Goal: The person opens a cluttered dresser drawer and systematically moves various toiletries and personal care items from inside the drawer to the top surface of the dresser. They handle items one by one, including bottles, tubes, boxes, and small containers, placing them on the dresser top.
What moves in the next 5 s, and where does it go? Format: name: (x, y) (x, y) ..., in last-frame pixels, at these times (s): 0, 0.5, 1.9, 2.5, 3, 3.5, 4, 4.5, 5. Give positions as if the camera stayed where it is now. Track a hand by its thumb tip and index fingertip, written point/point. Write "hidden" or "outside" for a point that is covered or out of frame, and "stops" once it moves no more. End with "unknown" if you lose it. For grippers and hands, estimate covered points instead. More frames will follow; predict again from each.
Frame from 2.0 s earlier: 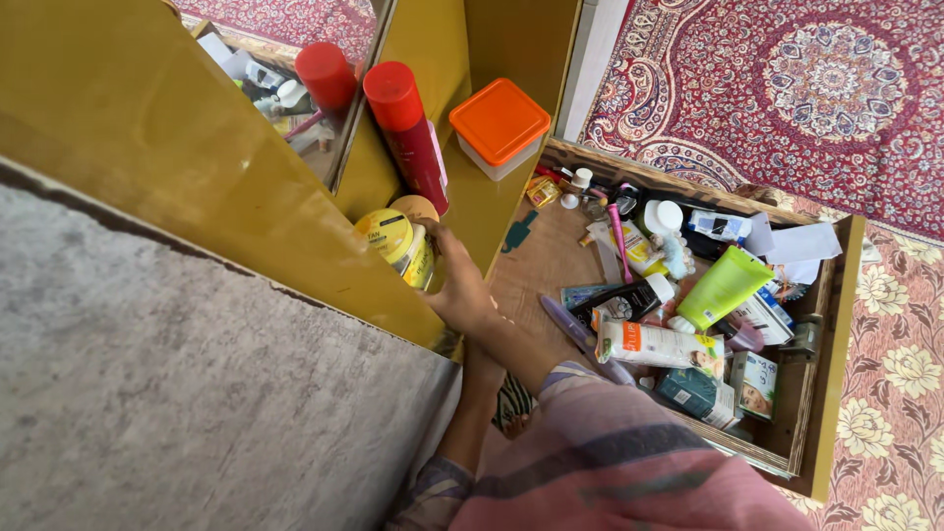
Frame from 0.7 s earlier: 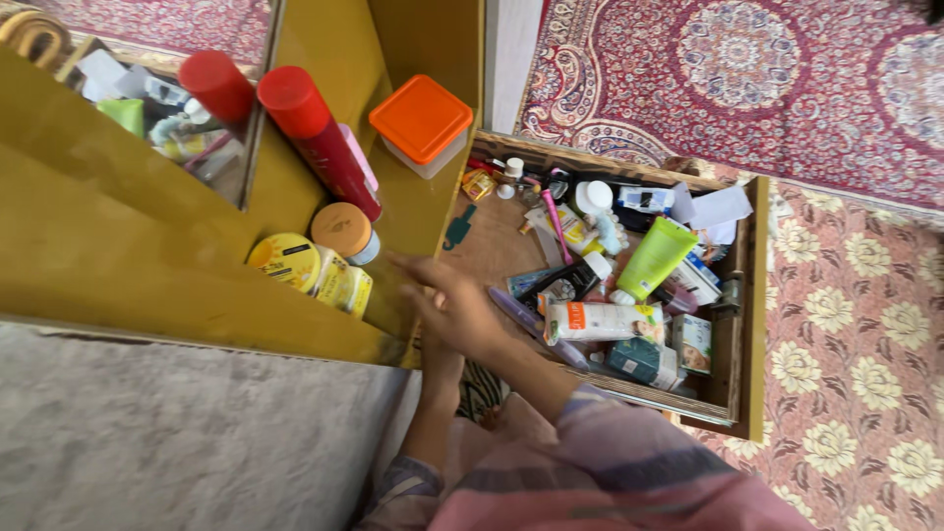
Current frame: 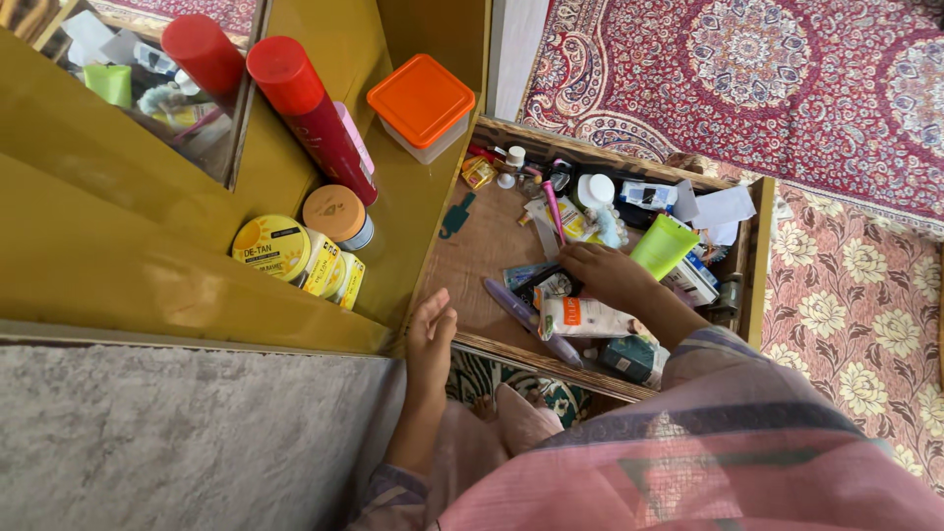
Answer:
black tube: (547, 285) (543, 277) (428, 280) (369, 304) (374, 312) (363, 303) stops
lime green tube: (662, 248) (662, 248) (662, 248) (662, 248) (662, 248) (662, 248) (658, 258) (659, 257) (574, 251)
left hand: (450, 313)/(443, 294) (441, 313)/(434, 293) (459, 332)/(455, 316) (454, 338)/(438, 318) (457, 337)/(444, 316) (463, 337)/(460, 317) (501, 324)/(501, 305) (493, 320)/(492, 303) (539, 309)/(534, 293)
right hand: (580, 290)/(557, 257) (583, 287)/(565, 257) (422, 320)/(419, 296) (396, 335)/(377, 295) (401, 331)/(373, 293) (464, 306)/(452, 272) (662, 268)/(662, 271) (659, 261)/(657, 266) (582, 268)/(581, 259)

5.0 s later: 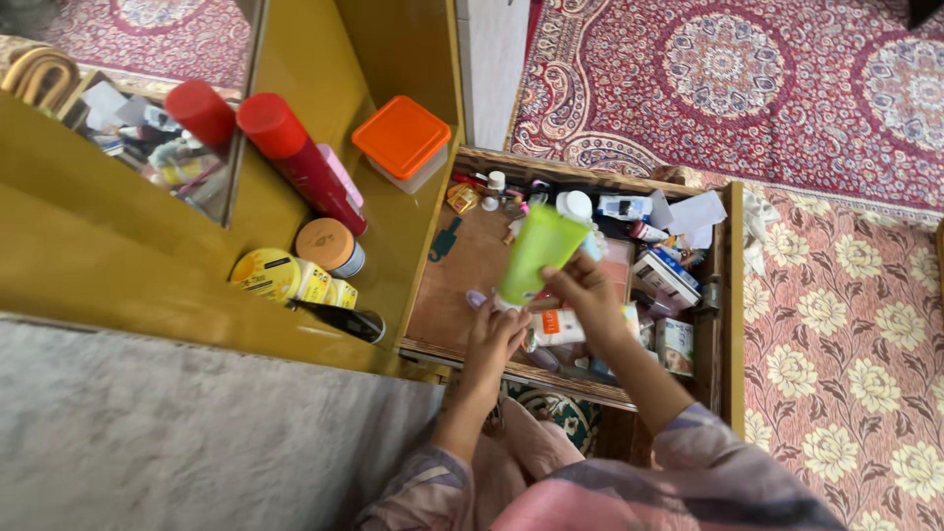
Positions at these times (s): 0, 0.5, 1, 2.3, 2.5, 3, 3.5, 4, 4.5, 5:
lime green tube: (538, 255) (428, 277) (355, 282) stops
white tube with yellow cap: (549, 239) (549, 239) (549, 239) (549, 239) (549, 239) (549, 239) (549, 239) (545, 233) (518, 294) (491, 289)
left hand: (513, 314)/(510, 301) (439, 334)/(423, 311) (411, 333)/(403, 313) (438, 333)/(436, 318) (444, 332)/(444, 316) (448, 324)/(449, 310) (432, 329)/(433, 314) (444, 326)/(444, 313) (522, 321)/(521, 306) (479, 324)/(470, 297)
right hand: (549, 271)/(548, 263) (427, 309)/(428, 288) (370, 304)/(368, 280) (470, 308)/(475, 269) (528, 338)/(528, 286) (560, 293)/(557, 271) (559, 256)/(560, 229) (553, 252)/(580, 231) (560, 330)/(537, 327) (479, 334)/(477, 309)

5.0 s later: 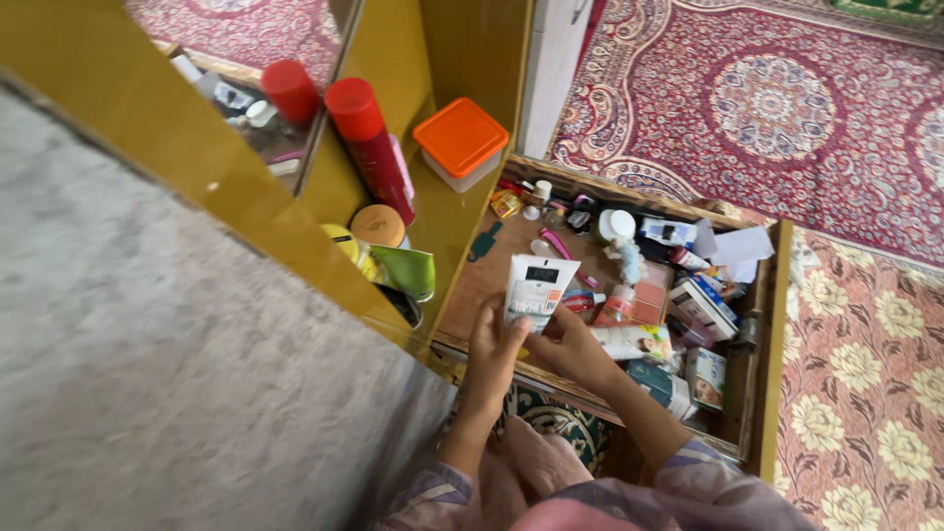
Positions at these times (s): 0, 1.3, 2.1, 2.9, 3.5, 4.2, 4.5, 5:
white tube with yellow cap: (535, 292) (421, 239) stops
dark teal box: (656, 386) (656, 386) (656, 386) (656, 386) (661, 369) (642, 335) (576, 288) (507, 238)
left hand: (526, 322)/(517, 296) (468, 330)/(453, 309) (499, 324)/(500, 307) (584, 310)/(583, 299) (593, 315)/(591, 306) (622, 332)/(609, 319) (562, 300)/(541, 284) (492, 304)/(466, 292)
right hand: (522, 332)/(520, 309) (432, 271)/(432, 238) (571, 319)/(570, 297) (721, 355)/(712, 344) (672, 390)/(681, 349) (658, 361)/(663, 310) (629, 296)/(653, 257) (525, 249)/(535, 239)

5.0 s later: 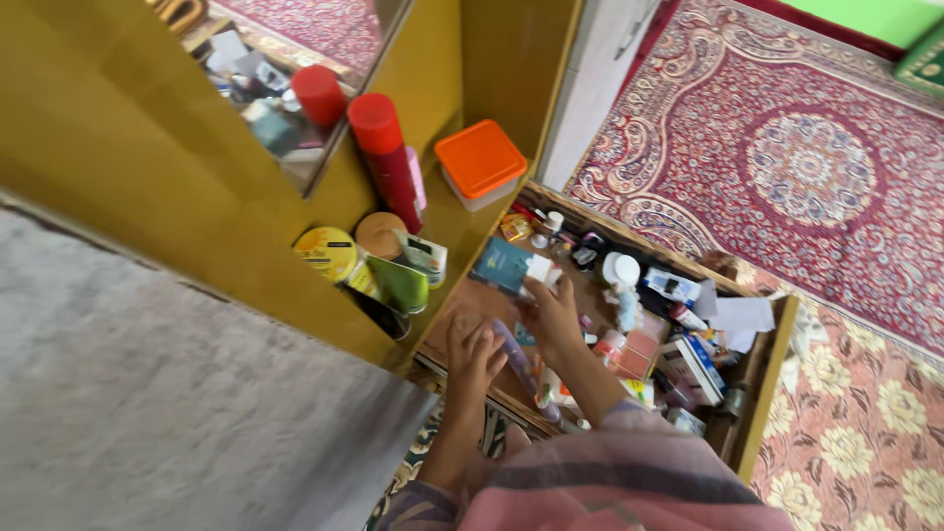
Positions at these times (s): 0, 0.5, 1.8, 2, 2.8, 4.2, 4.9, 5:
dark teal box: (513, 267) (449, 240) (478, 248) stops
small box with a woman's face: (686, 423) (686, 423) (689, 437) (687, 439) (669, 414) (451, 227) stops
left hand: (485, 333)/(463, 313) (456, 338)/(434, 320) (590, 362)/(596, 359) (594, 363)/(602, 359) (611, 396)/(612, 389) (463, 340)/(461, 319) (465, 339)/(471, 322) (466, 338)/(472, 322)
right hand: (529, 282)/(542, 273) (475, 263)/(480, 262) (700, 460)/(724, 417) (693, 474)/(714, 408) (664, 453)/(700, 378) (466, 216)/(467, 213) (459, 238)/(475, 219) (462, 236)/(477, 219)

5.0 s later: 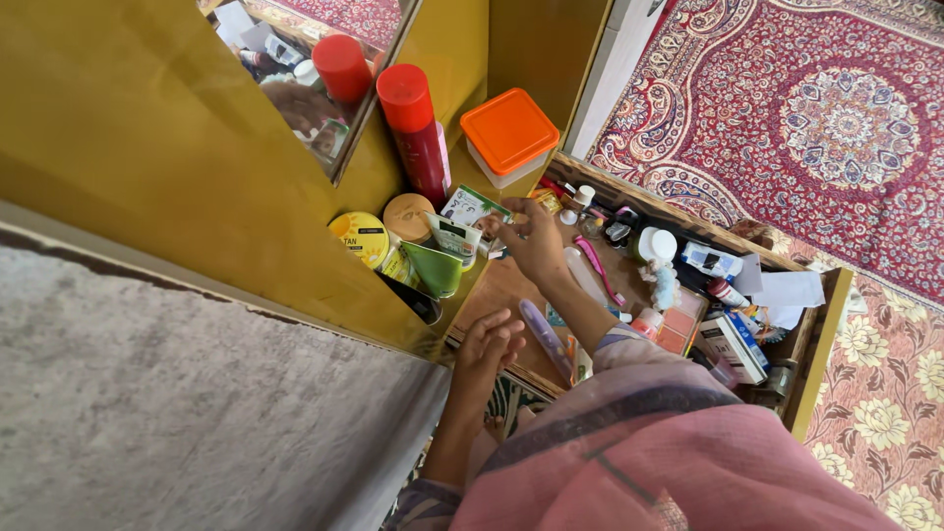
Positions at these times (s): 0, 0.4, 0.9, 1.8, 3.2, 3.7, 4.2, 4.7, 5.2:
white 3 in 1 box: (741, 347) (741, 347) (741, 347) (743, 344) (535, 255) (474, 205) (475, 206) (476, 216) (476, 216)
left hand: (502, 332)/(506, 314) (539, 331)/(544, 316) (624, 353)/(630, 342) (606, 356)/(610, 345) (522, 326)/(512, 305) (483, 333)/(477, 313) (489, 330)/(488, 312) (567, 323)/(571, 312) (613, 334)/(618, 329)
right hand: (493, 226)/(507, 206) (586, 327)/(590, 303) (769, 399)/(779, 388) (754, 364)/(783, 349) (555, 306)/(581, 250) (487, 245)/(499, 197) (490, 244)/(506, 197) (654, 368)/(659, 346) (783, 377)/(810, 367)

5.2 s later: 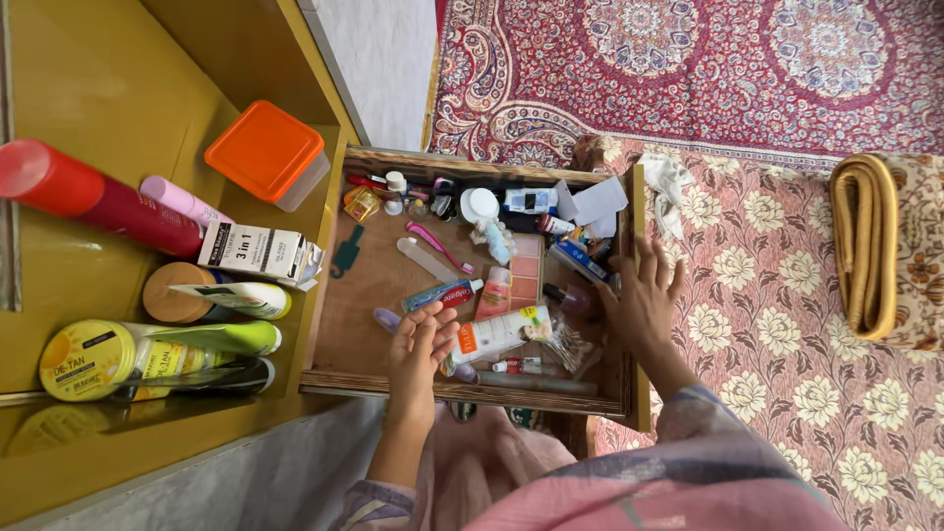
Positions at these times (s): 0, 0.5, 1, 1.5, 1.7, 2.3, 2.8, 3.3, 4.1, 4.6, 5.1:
blue Rin soap bar: (581, 261) (581, 261) (577, 264) (502, 318) (471, 322) (352, 274) (250, 253) (250, 247) (252, 239) stops
left hand: (430, 317)/(437, 308) (421, 317)/(431, 308) (426, 319)/(433, 310) (471, 317)/(485, 310) (445, 328)/(453, 310) (334, 343)/(330, 316) (294, 375)/(301, 346) (304, 369)/(308, 344) (344, 338)/(356, 315) (416, 305)/(428, 290) (394, 314)/(403, 298)
right hand: (599, 284)/(616, 265) (589, 278)/(608, 268) (584, 279)/(598, 265) (511, 355)/(514, 332) (485, 373)/(486, 345) (354, 323)/(359, 285) (264, 289)/(255, 253) (262, 281)/(257, 236) (435, 334)/(433, 322) (563, 320)/(565, 308) (555, 247)/(550, 217)

